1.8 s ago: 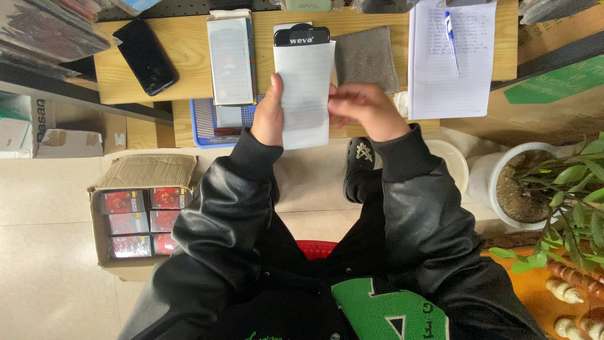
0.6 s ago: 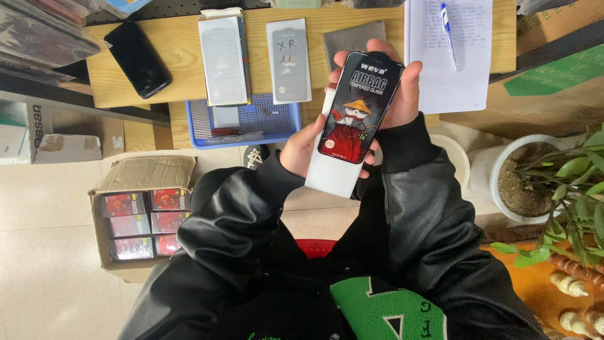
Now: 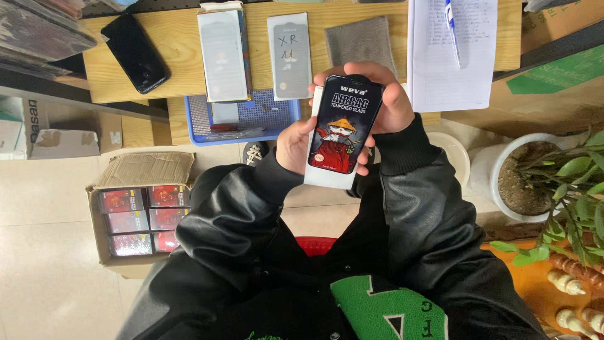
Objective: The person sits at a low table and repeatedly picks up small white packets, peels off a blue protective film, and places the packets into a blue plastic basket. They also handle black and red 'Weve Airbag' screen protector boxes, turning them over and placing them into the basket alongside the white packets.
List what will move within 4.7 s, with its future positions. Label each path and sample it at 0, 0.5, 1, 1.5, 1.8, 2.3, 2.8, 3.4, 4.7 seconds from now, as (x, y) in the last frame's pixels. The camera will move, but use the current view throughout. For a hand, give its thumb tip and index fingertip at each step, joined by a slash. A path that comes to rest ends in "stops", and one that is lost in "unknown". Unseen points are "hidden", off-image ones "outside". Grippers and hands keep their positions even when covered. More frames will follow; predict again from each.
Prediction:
Weva tempered glass screen protector: (343, 125) (296, 94) (286, 84) (291, 82) (291, 83) (282, 68) (322, 103) (287, 70) (311, 99)
plain white sleeve: (326, 176) (301, 152) (293, 145) (294, 145) (293, 146) (276, 144) (303, 162) (278, 144) (292, 157)
left hand: (314, 125)/(368, 134) (266, 102)/(326, 93) (258, 97)/(314, 82) (263, 93)/(317, 80) (263, 93)/(317, 82) (255, 77)/(282, 77) (303, 100)/(341, 112) (255, 68)/(292, 65) (288, 89)/(328, 98)
right hand: (395, 96)/(351, 72) (387, 85)/(343, 61) (360, 96)/(337, 74) (346, 101)/(330, 77) (328, 112)/(329, 77) (281, 164)/(268, 128) (352, 99)/(338, 51) (279, 165)/(261, 127) (342, 107)/(341, 49)

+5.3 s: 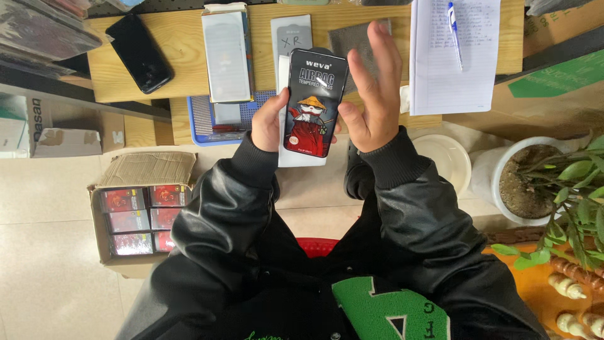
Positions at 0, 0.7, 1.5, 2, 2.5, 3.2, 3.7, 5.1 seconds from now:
Weva tempered glass screen protector: (312, 104) (316, 105) (310, 103) (275, 73) (254, 62) (262, 67) (304, 88) (382, 76)
plain white sleeve: (296, 159) (287, 118) (283, 104) (287, 138) (272, 123) (281, 125) (288, 111) (311, 77)
left hand: (286, 93)/(332, 102) (293, 94)/(315, 85) (288, 91)/(313, 84) (251, 70)/(292, 54) (221, 57)/(269, 37) (227, 59)/(276, 46) (296, 91)/(294, 42) (304, 87)/(306, 79)
right hand: (347, 109)/(351, 59) (347, 109)/(349, 70) (342, 109)/(341, 74) (317, 134)/(303, 97) (308, 152)/(289, 119) (315, 144)/(300, 104) (316, 142)/(295, 109) (443, 53)/(417, 15)

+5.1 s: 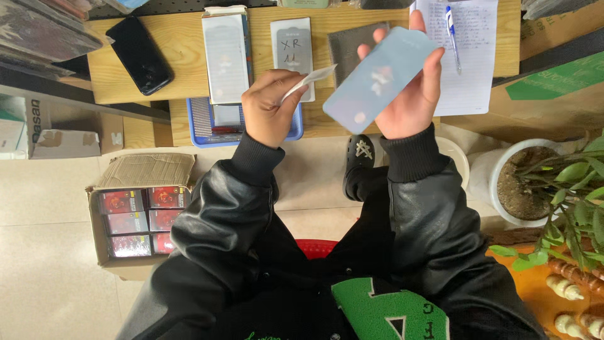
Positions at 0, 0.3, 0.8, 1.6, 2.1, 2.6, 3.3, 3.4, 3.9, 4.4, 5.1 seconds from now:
Weva tempered glass screen protector: (381, 79) (382, 65) (357, 71) hidden hidden hidden hidden hidden hidden hidden hidden
plain white sleeve: (311, 80) (304, 82) (313, 87) (308, 112) (292, 95) (279, 100) (332, 81) (337, 87) (337, 90) (220, 56) (224, 53)
left hand: (303, 89)/(306, 81) (294, 89)/(306, 81) (305, 97)/(316, 86) (317, 99)/(314, 94) (280, 67)/(280, 69) (228, 57)/(249, 72) (315, 97)/(307, 109) (327, 102)/(316, 110) (327, 108)/(308, 113) (215, 68)/(216, 58) (229, 84)/(222, 65)
right hand: (441, 56)/(416, 19) (448, 51)/(423, 26) (367, 82)/(386, 44) (314, 103)/(318, 90) (302, 137)/(308, 132) (296, 150)/(308, 162) (316, 94)/(318, 112) (334, 80)/(330, 102) (405, 45)/(379, 70) (322, 96)/(324, 108) (299, 93)/(315, 104)

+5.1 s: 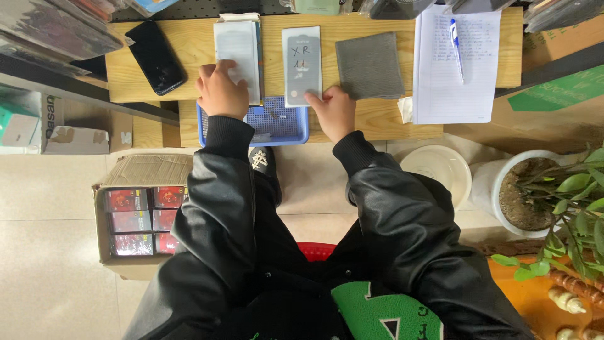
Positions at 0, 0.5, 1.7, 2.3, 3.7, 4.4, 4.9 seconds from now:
white sleeve marked XR 11: (302, 66) (306, 66) (289, 100) (345, 150) (308, 183) (301, 179) (251, 78)
Weva tempered glass screen protector: hidden hidden (302, 41) (361, 90) (327, 134) (321, 129) (286, 106)
left hand: (240, 88)/(235, 70) (263, 89)/(234, 65) (275, 95)/(331, 97) (319, 133)/(374, 142) (303, 119)/(352, 120) (297, 115)/(336, 118) (256, 98)/(295, 91)
right hand: (307, 98)/(323, 110) (326, 93)/(325, 112) (312, 128)/(311, 134) (397, 95)/(350, 76) (372, 106)/(349, 72) (340, 141)/(320, 98) (298, 188)/(277, 154)

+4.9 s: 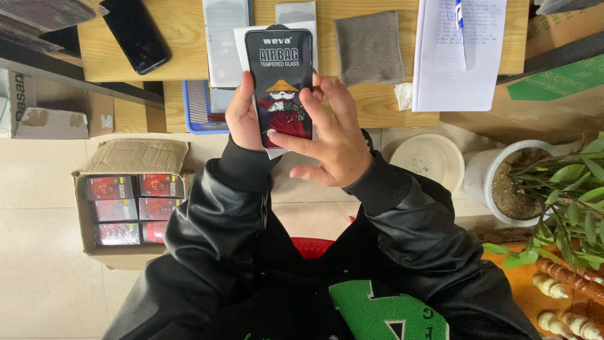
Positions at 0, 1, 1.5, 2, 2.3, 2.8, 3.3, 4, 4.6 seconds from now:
white sleeve marked XR 11: (243, 52) (267, 70) (304, 72) (256, 45) (290, 155) (321, 77) (323, 80) (305, 91) (316, 80)
Weva tempered glass screen protector: (281, 88) (300, 102) (321, 111) (288, 80) (307, 94) (326, 117) (327, 109) (375, 101) (407, 61)
left hand: (248, 78)/(291, 71) (268, 93)/(321, 90) (301, 98)/(338, 113) (254, 62)/(307, 60) (281, 75)/(327, 69) (309, 89)/(349, 117) (323, 97)/(346, 76) (299, 84)/(314, 71) (312, 89)/(318, 77)
right hand: (294, 178)/(271, 141) (318, 156)/(300, 118) (351, 123)/(352, 79) (277, 177)/(261, 141) (301, 152)/(283, 106) (349, 109)/(344, 55) (349, 90)/(358, 47) (429, 67)/(377, 34) (484, 51)/(454, 15)

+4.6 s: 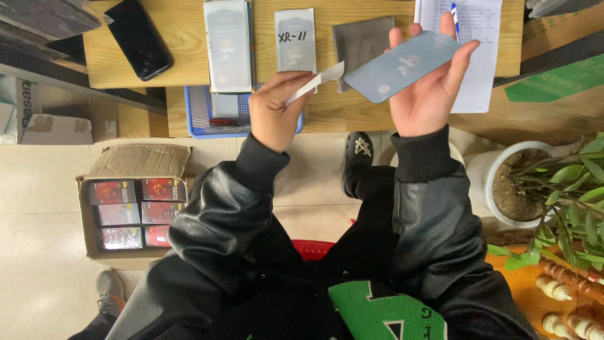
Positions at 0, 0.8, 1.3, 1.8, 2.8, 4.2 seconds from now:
white sleeve marked XR 11: (314, 84) (329, 90) (318, 98) (301, 88) (284, 109) (224, 41)
Weva tempered glass screen protector: (403, 65) (368, 71) hidden hidden hidden hidden
left hand: (311, 93)/(316, 81) (318, 102)/(328, 89) (320, 98)/(317, 97) (296, 74)/(290, 69) (283, 66)/(277, 66) (218, 83)/(221, 65)
right hand: (476, 54)/(448, 20) (389, 76)/(394, 44) (327, 96)/(334, 78) (306, 134)/(311, 139) (294, 154)/(304, 161) (309, 123)/(314, 123)

